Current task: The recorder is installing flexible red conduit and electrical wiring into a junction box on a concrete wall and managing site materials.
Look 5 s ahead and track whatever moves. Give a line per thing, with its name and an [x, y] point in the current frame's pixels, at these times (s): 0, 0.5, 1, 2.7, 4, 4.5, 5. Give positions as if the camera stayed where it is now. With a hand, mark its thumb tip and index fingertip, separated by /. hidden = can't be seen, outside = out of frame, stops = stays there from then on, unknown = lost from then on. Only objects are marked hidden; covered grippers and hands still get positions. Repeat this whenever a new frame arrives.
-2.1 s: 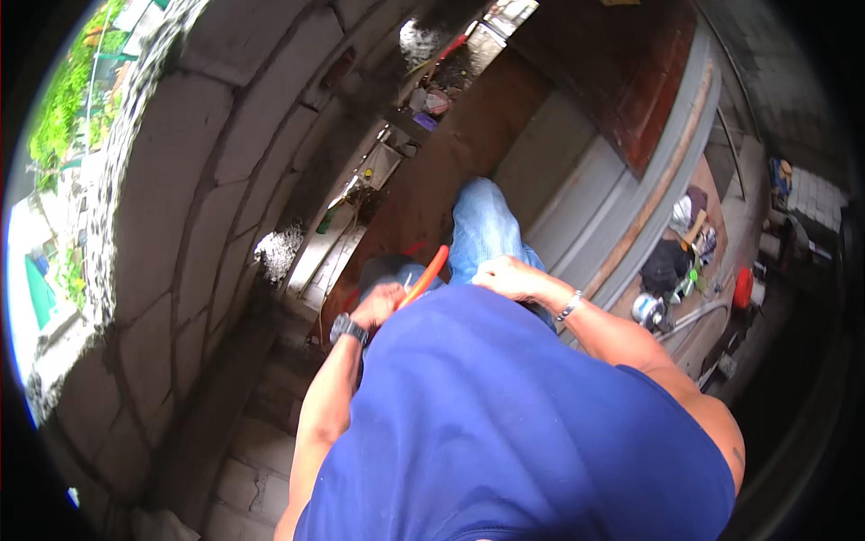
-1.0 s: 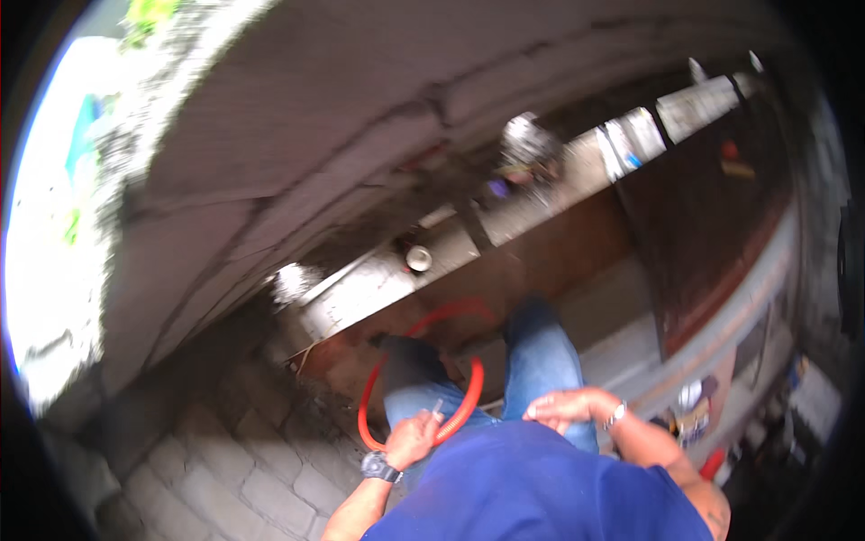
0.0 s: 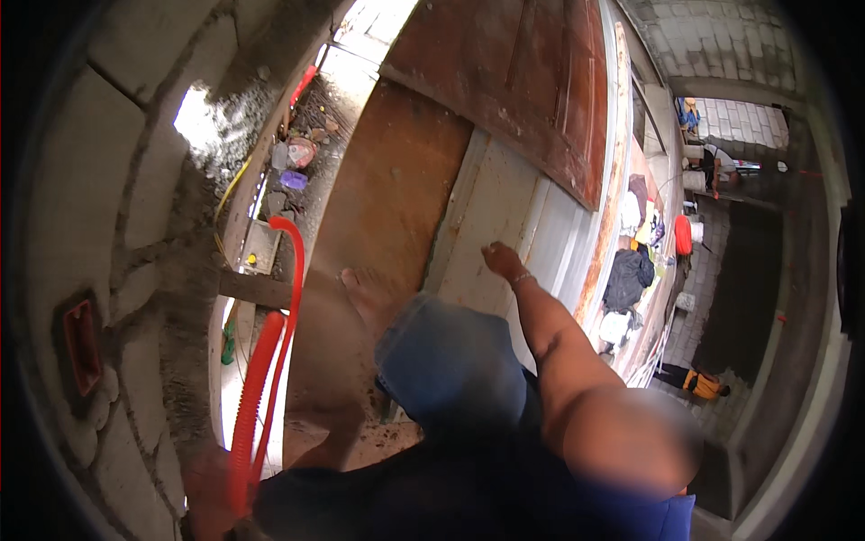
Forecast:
coiled red flexible conduit: [265, 372] [226, 321] [271, 194] outside [455, 464] stops
short white stick: hidden hidden hidden [473, 411] [473, 411] [473, 411] [454, 411]
left hand: [228, 464]/[231, 457] [152, 393]/[146, 369] [184, 191]/[166, 249] outside [451, 456]/[448, 455] [461, 412]/[474, 405] [459, 403]/[463, 403]
right hand: [481, 247]/[490, 248] [506, 175]/[517, 172] [493, 191]/[505, 179] [306, 118]/[281, 105] [329, 194]/[327, 160] [313, 176]/[314, 155] [370, 162]/[359, 147]

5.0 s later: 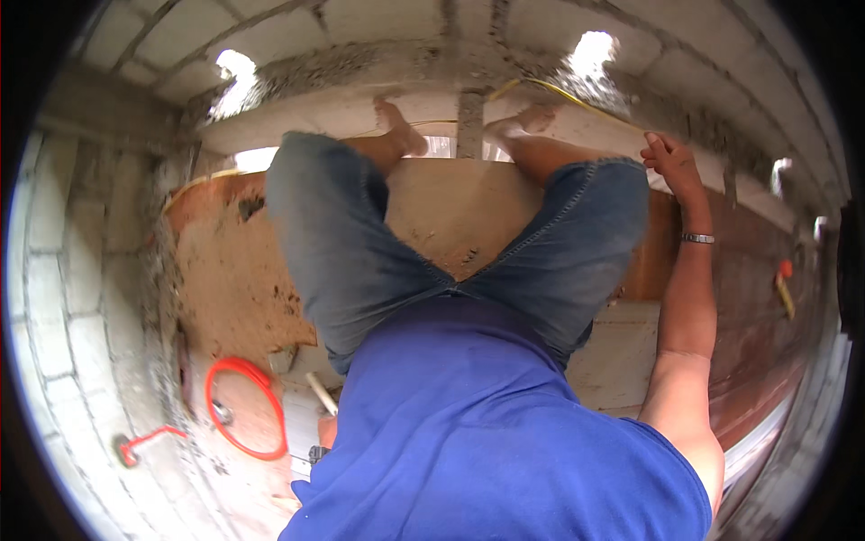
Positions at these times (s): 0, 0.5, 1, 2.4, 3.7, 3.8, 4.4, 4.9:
short white stick: [323, 395] hidden hidden [302, 287] [307, 280] [309, 290] [295, 310] [304, 313]
claw hammer: hidden hidden hidden [306, 331] [309, 261] [311, 271] [283, 294] [297, 309]
left hand: [333, 404]/[332, 411] [310, 372]/[305, 375] [306, 346]/[303, 348] [312, 317]/[296, 315] [319, 271]/[323, 288] [322, 282]/[325, 300] [301, 299]/[307, 318] [270, 346]/[278, 349]
right hand: [650, 136]/[645, 143] [636, 249]/[640, 244] [621, 271]/[631, 256] [621, 268]/[628, 258] [632, 114]/[625, 143] [601, 104]/[607, 136] [569, 135]/[592, 141] [571, 136]/[587, 136]

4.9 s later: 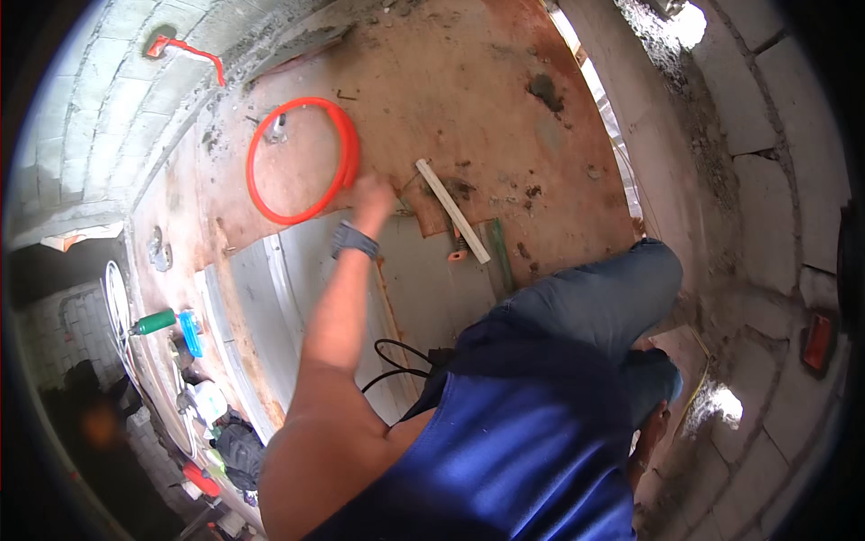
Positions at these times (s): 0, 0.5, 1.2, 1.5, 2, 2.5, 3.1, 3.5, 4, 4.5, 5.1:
short white stick: [453, 211] [453, 211] [453, 211] [453, 211] [453, 211] [442, 205] [425, 193] [662, 295] [432, 232] [428, 256] [428, 256]
left hand: [389, 178]/[388, 184] [401, 134]/[400, 131] [381, 156]/[382, 156] [391, 151]/[386, 154] [405, 160]/[407, 143] [409, 182]/[405, 176] [422, 159]/[418, 145] [667, 273]/[680, 240] [445, 208]/[432, 190] [450, 193]/[423, 200] [463, 187]/[428, 176]
right hand: [663, 398]/[663, 404] [662, 400]/[663, 407] [667, 398]/[668, 406] [665, 397]/[667, 406] [664, 390]/[667, 398] [650, 390]/[651, 401] [660, 392]/[668, 398] [645, 336]/[645, 312] [627, 337]/[621, 331] [627, 330]/[625, 331] [630, 329]/[628, 331]

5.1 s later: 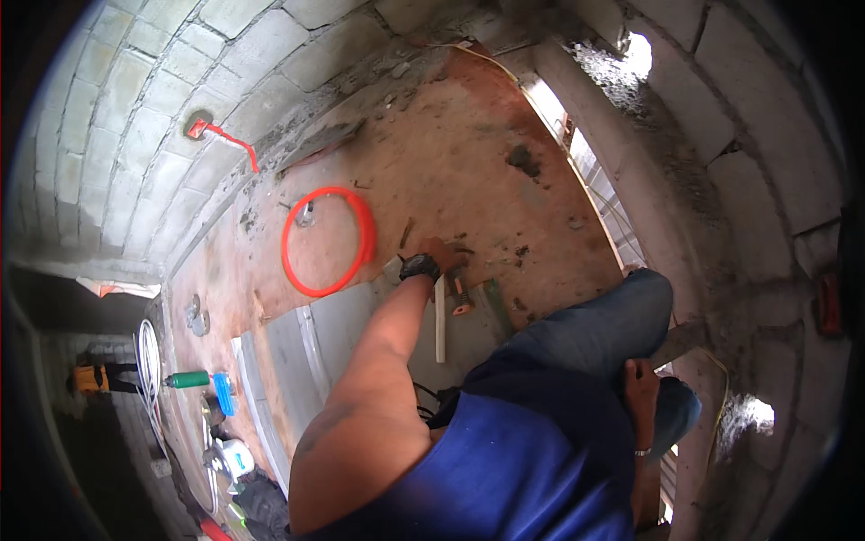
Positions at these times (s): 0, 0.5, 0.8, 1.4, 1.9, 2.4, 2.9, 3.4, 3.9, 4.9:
claw hammer: [454, 264] [448, 269] [451, 268] [608, 290] [723, 447] [758, 483] hidden hidden hidden hidden
long metal nail: hidden hidden hidden [583, 253] [694, 283] hidden hidden hidden hidden hidden
left hand: [466, 257]/[436, 251] [453, 258]/[436, 258] [447, 258]/[436, 264] [590, 283]/[593, 281] [707, 313]/[709, 299] unknown
right hand: [630, 360]/[631, 364] [629, 361]/[629, 364] [636, 345]/[635, 346] [587, 319]/[596, 310] [697, 441]/[691, 430] [746, 480]/[744, 465] unknown

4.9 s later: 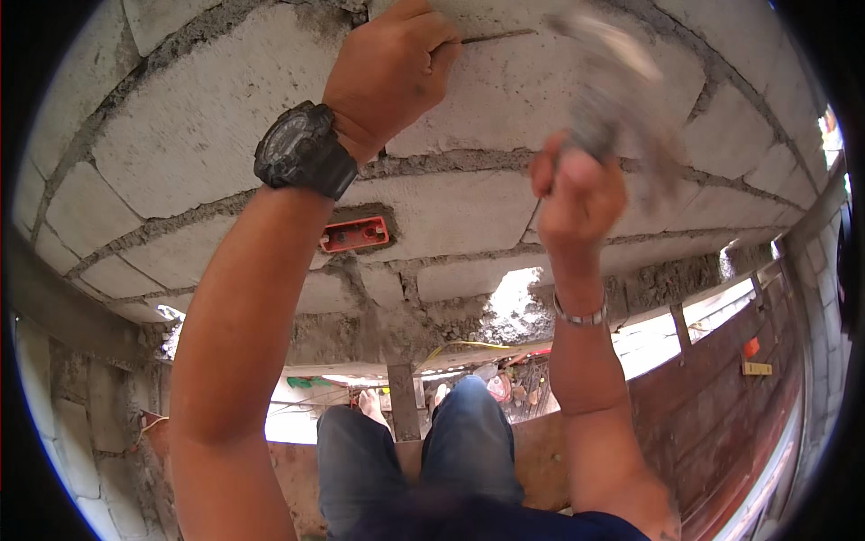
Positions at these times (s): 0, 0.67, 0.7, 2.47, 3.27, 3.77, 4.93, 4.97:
claw hammer: [605, 89] [540, 75] [549, 73] [476, 406] [443, 408] [445, 407] [439, 413] [440, 412]
long metal nail: [489, 37] [466, 31] [472, 32] hidden [266, 524] [273, 526] stops
right hand: [553, 141]/[541, 152] [543, 145]/[545, 150] [549, 133]/[545, 146] [485, 432]/[478, 433] [453, 424]/[474, 433] [452, 419]/[476, 422] stops

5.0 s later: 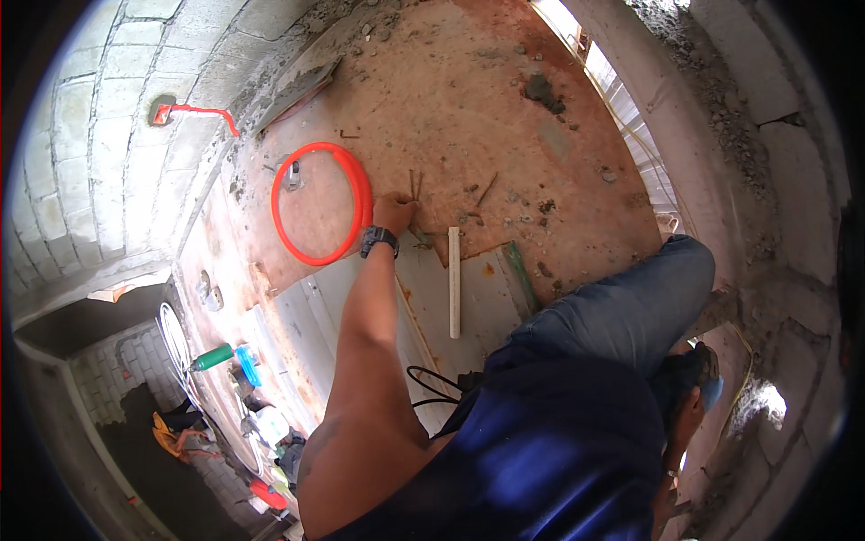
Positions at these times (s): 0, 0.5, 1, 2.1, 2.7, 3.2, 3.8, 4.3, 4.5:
long metal nail: [419, 185] [407, 179] [517, 116] hidden hidden hidden hidden hidden hidden
left hand: [414, 204]/[409, 204] [407, 197]/[408, 198] [520, 149]/[527, 147] unknown

